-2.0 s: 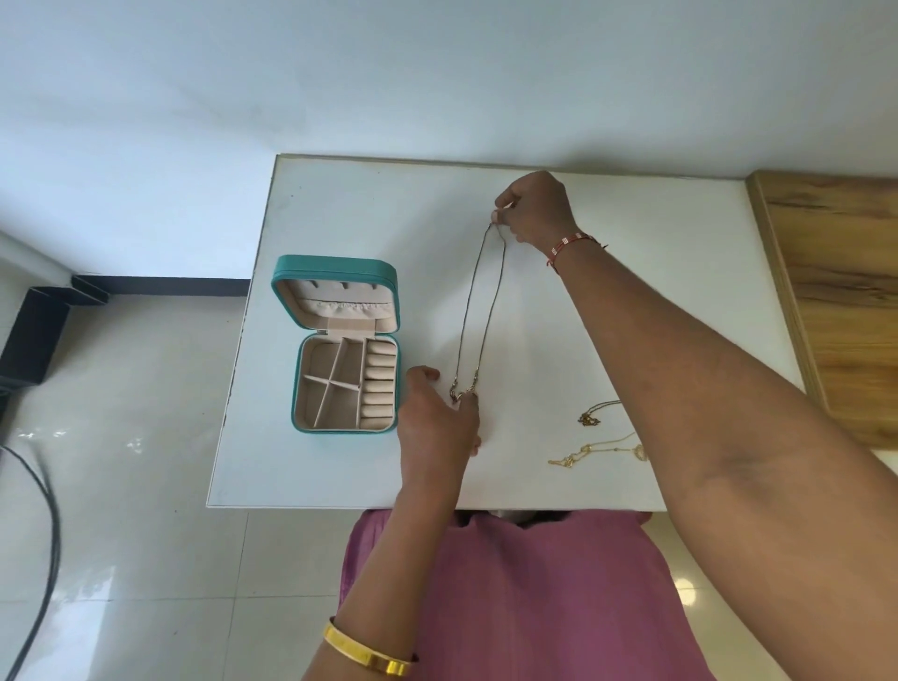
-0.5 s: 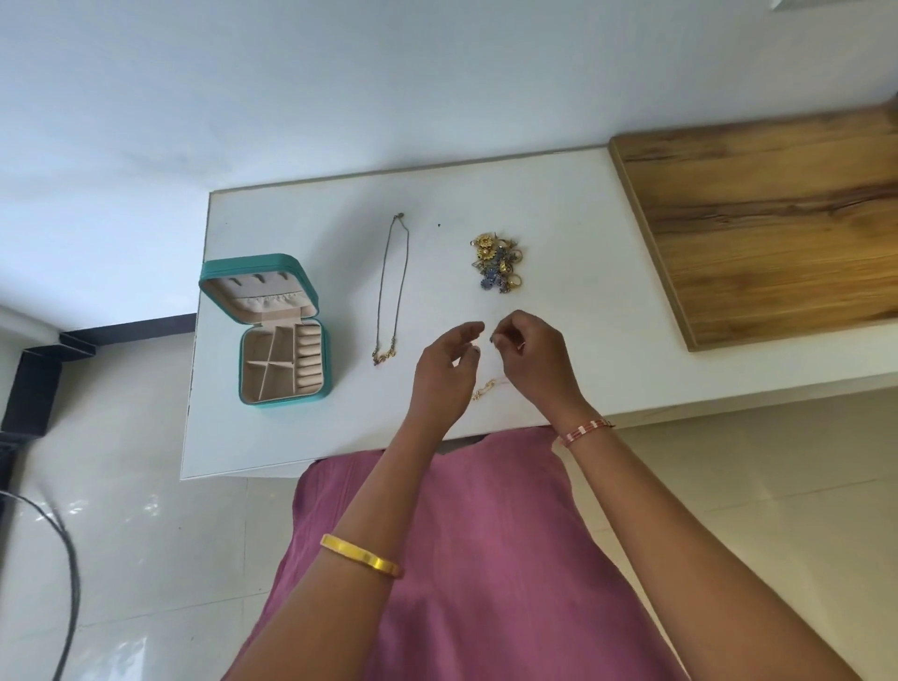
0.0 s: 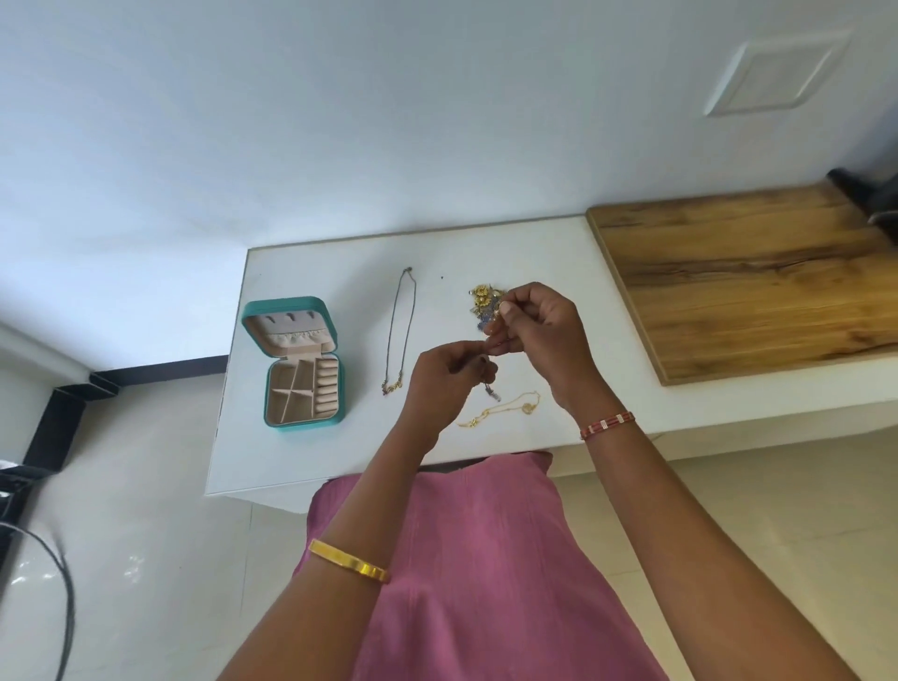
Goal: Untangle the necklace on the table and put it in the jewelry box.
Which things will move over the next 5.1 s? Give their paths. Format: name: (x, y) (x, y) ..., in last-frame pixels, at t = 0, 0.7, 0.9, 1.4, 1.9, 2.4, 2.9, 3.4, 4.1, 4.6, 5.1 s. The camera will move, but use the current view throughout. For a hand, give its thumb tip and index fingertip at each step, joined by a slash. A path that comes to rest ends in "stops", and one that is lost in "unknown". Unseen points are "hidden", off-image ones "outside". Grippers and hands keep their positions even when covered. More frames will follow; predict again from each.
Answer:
dark chain necklace with gold pendant: (487, 371) (449, 357) (434, 360) (418, 376) (432, 379) (422, 352) (428, 348) (421, 335) (425, 312) (421, 315) (410, 312)
left hand: (478, 361)/(500, 352) (412, 358)/(430, 364) (381, 348)/(385, 362) (353, 343)/(359, 355) (416, 406)/(414, 415) (379, 386)/(389, 401) (388, 411)/(393, 399) (393, 407)/(390, 398) (409, 384)/(406, 377) (413, 386)/(412, 379) (404, 386)/(404, 382)
right hand: (506, 305)/(500, 309) (495, 313)/(486, 317) (475, 322)/(472, 326) (465, 351)/(465, 367) (491, 308)/(480, 321) (490, 292)/(483, 300) (470, 292)/(463, 291) (463, 272)/(454, 276) (451, 261)/(441, 267) (437, 273)/(439, 277) (431, 272)/(433, 273)

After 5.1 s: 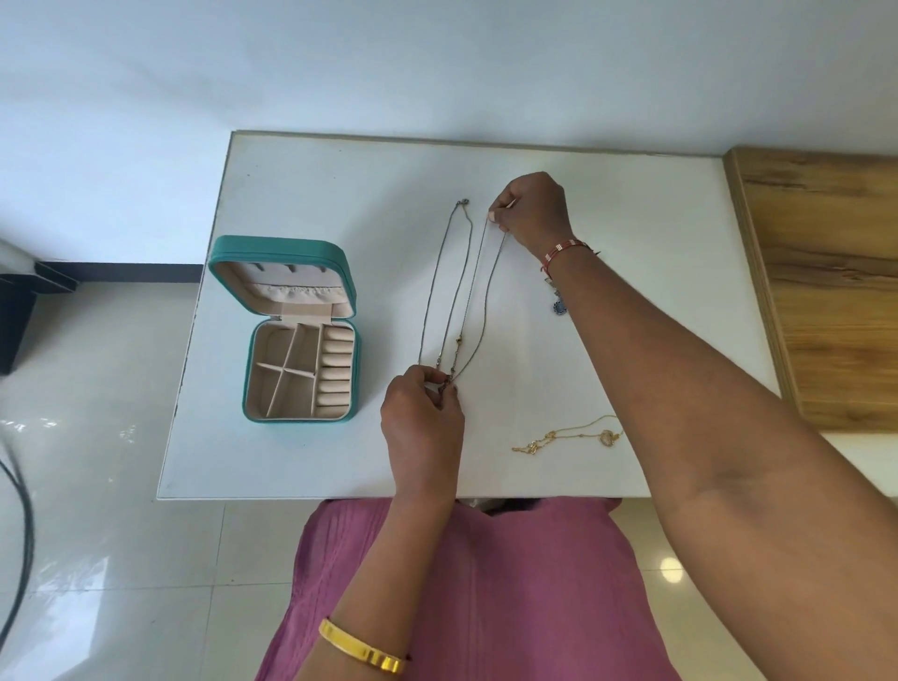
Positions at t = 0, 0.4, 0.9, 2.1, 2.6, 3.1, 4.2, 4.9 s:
thin gold necklace with round pendant: (567, 435) (567, 435) (567, 435) (537, 410) (587, 483) (626, 555) outside outside
left hand: (444, 385)/(444, 379) (440, 385)/(435, 374) (459, 395)/(459, 388) (505, 432)/(519, 395) (540, 439)/(574, 433) (563, 523)/(629, 540) (391, 600)/outside (537, 637)/outside
right hand: (496, 217)/(497, 219) (488, 220)/(491, 213) (506, 235)/(507, 238) (544, 401)/(541, 409) (613, 362)/(615, 369) (671, 512)/(701, 472) (716, 679)/(672, 652) unknown

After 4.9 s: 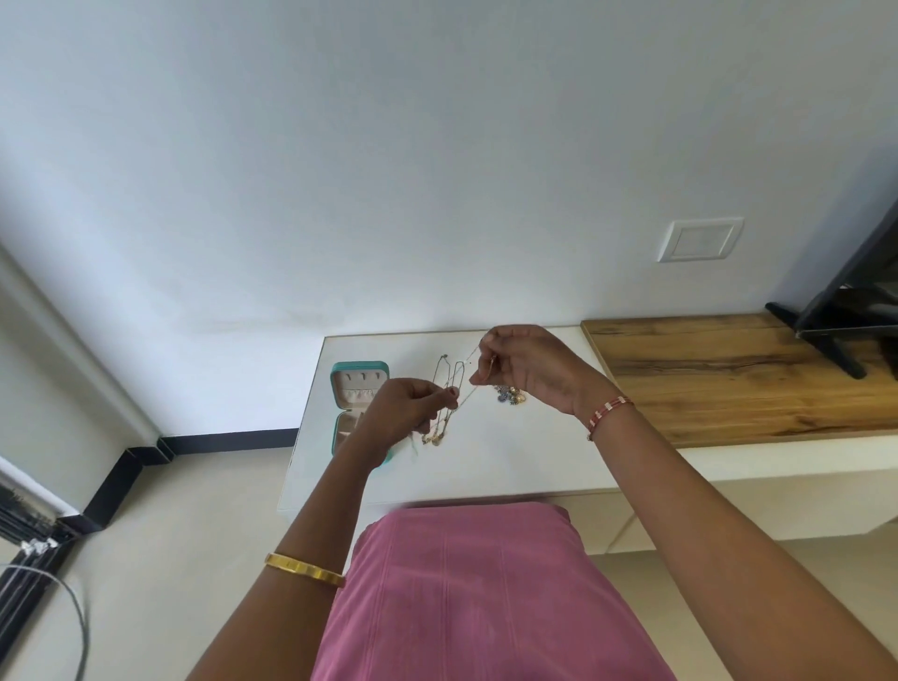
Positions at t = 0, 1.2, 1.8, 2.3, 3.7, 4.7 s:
thin gold necklace with round pendant: (464, 383) (463, 378) (470, 395) (469, 402) (465, 386) (465, 386)
left hand: (454, 389)/(456, 407) (405, 401)/(416, 404) (427, 433)/(433, 433) (446, 446)/(449, 445) (409, 428)/(413, 424) (354, 452)/(348, 444)
right hand: (483, 340)/(485, 356) (503, 325)/(506, 343) (497, 349)/(497, 355) (475, 366)/(475, 368) (433, 390)/(431, 392) (405, 421)/(412, 412)

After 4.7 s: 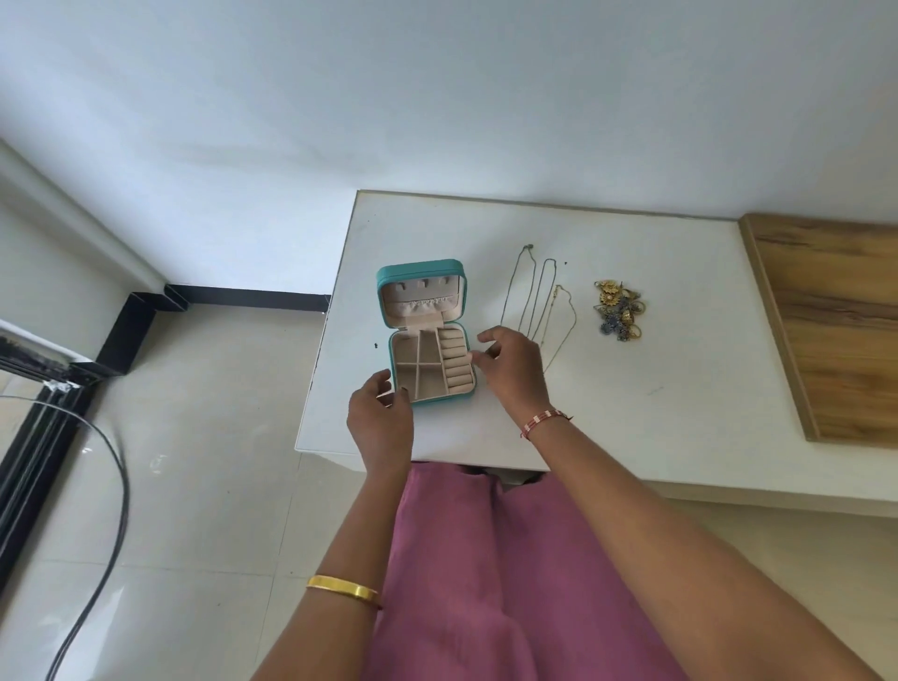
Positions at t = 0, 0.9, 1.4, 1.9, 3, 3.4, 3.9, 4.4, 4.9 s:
thin gold necklace with round pendant: (558, 323) (560, 332) (558, 398) (561, 425) (578, 478) (609, 432) (641, 505) (629, 497) (621, 416)
left hand: (396, 388)/(388, 372) (503, 424)/(516, 412) (541, 382)/(568, 395) (539, 368)/(536, 372) (588, 500)/(595, 461) (555, 449)/(579, 455) (639, 472)/(664, 443) (650, 484)/(670, 469) (613, 423)/(626, 431)
right hand: (471, 351)/(479, 336) (545, 397)/(543, 399) (565, 408)/(564, 403) (587, 462)/(590, 463) (630, 430)/(644, 453) (684, 403)/(687, 455) (682, 454)/(704, 504) (693, 468)/(699, 470) (685, 446)/(656, 417)

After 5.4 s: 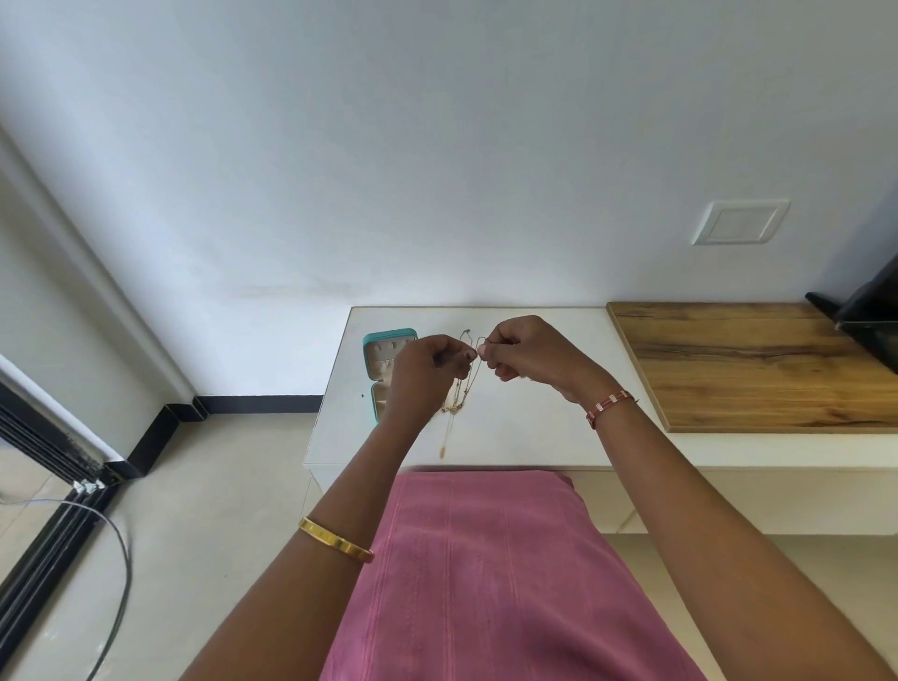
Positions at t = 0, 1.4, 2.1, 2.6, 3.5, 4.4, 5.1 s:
thin gold necklace with round pendant: (459, 396) (469, 406) (474, 382) (466, 374) (463, 395) (457, 389) (467, 395)
left hand: (465, 351)/(470, 359) (437, 358)/(444, 373) (458, 366)/(472, 382) (468, 365)/(485, 374) (467, 364)/(479, 376) (458, 366)/(457, 342) (463, 367)/(441, 358)
right hand: (480, 348)/(491, 360) (499, 345)/(489, 360) (488, 340)/(463, 312) (487, 344)/(446, 310) (478, 385)/(460, 365) (463, 380)/(459, 377) (472, 374)/(472, 383)

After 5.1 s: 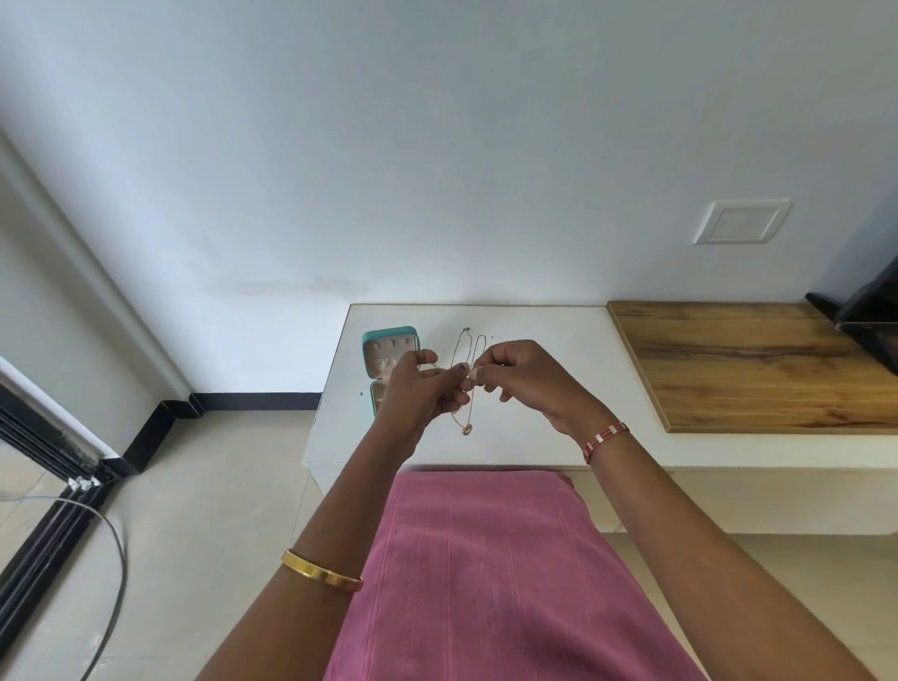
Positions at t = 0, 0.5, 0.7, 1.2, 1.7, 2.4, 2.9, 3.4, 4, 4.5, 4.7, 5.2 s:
thin gold necklace with round pendant: (467, 395) (464, 390) (477, 404) (478, 400) (464, 397) (456, 395) (441, 400) (444, 385) (440, 375) (427, 370) (419, 367) (411, 353)
left hand: (464, 367)/(441, 357) (445, 373)/(446, 379) (440, 379)/(438, 398) (466, 373)/(470, 379) (440, 360)/(455, 381) (431, 347)/(437, 363) (438, 357)/(446, 375) (430, 354)/(425, 379) (421, 361)/(426, 372) (406, 367)/(417, 368) (399, 364)/(409, 366) (366, 357)/(374, 353)
right hand: (473, 373)/(473, 383) (473, 366)/(473, 374) (472, 369)/(473, 375) (474, 371)/(476, 382) (472, 378)/(473, 387) (472, 383)/(466, 387) (451, 382)/(449, 386) (456, 351)/(475, 370) (458, 340)/(461, 352) (443, 351)/(436, 352) (429, 349)/(423, 348) (417, 346)/(414, 349)

